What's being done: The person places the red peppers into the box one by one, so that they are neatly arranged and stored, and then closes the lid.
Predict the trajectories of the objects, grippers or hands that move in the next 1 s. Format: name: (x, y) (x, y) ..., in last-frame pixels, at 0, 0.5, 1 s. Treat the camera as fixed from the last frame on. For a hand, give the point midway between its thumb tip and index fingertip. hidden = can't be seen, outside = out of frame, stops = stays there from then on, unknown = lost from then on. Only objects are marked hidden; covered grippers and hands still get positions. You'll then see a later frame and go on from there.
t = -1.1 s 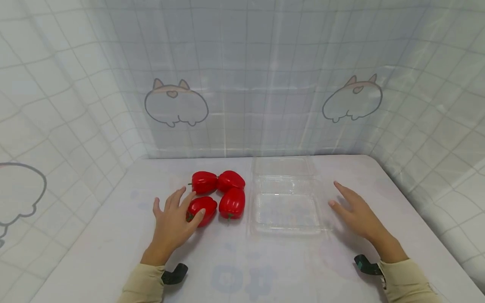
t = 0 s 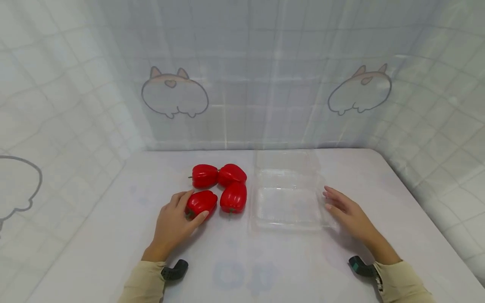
left hand: (192, 205) (188, 204) (189, 195)

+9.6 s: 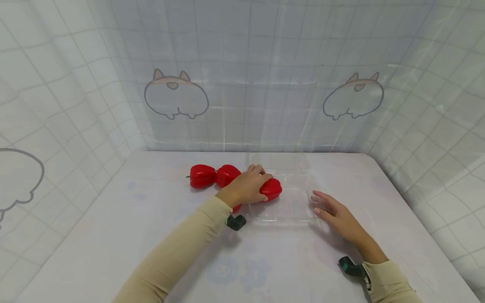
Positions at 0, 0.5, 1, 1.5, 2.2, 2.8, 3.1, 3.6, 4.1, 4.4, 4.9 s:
red bell pepper: (235, 205) (235, 205) (235, 205) (235, 205) (235, 205) (228, 197) (228, 198) (226, 196) (223, 191) (229, 186) (240, 181)
left hand: (263, 190) (260, 190) (241, 190) (221, 186) (215, 188) (222, 193) (223, 195) (222, 193) (218, 186) (227, 179) (239, 173)

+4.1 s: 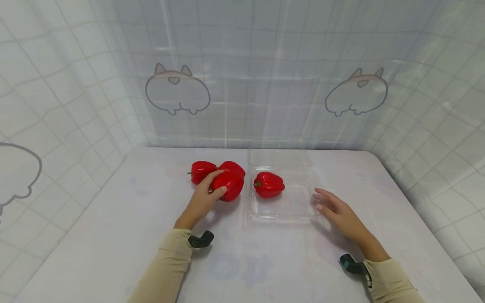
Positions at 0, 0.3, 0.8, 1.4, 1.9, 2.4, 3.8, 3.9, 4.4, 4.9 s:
red bell pepper: (228, 185) (236, 179) (245, 173) (271, 171) (285, 174) (298, 174) (301, 181) (300, 181) (301, 182) (300, 185)
left hand: (220, 182) (229, 175) (241, 169) (265, 169) (281, 170) (292, 172) (295, 180) (295, 180) (294, 181) (294, 184)

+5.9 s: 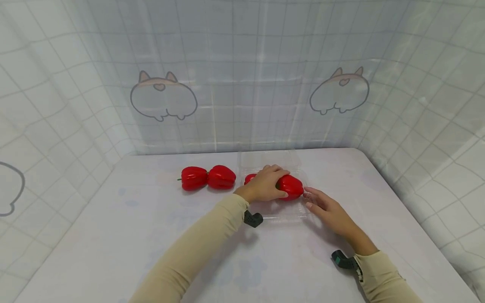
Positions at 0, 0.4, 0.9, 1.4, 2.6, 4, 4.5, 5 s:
left hand: (283, 185) (281, 184) (282, 185) (277, 183) (209, 170) (182, 173) (178, 172) (175, 166)

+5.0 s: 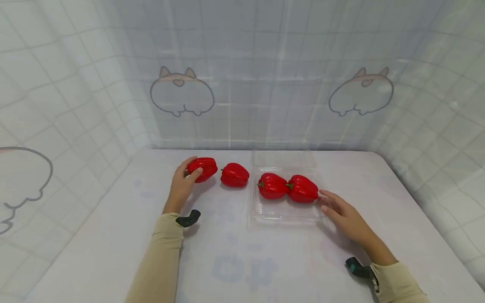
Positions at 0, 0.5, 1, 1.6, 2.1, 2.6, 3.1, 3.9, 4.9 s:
red bell pepper: (202, 169) (205, 167) (208, 165) (222, 167) (235, 171) (244, 176) (248, 180) (255, 184) (268, 196)
left hand: (190, 162) (193, 161) (197, 160) (213, 161) (225, 165) (235, 170) (241, 173) (249, 174) (263, 193)

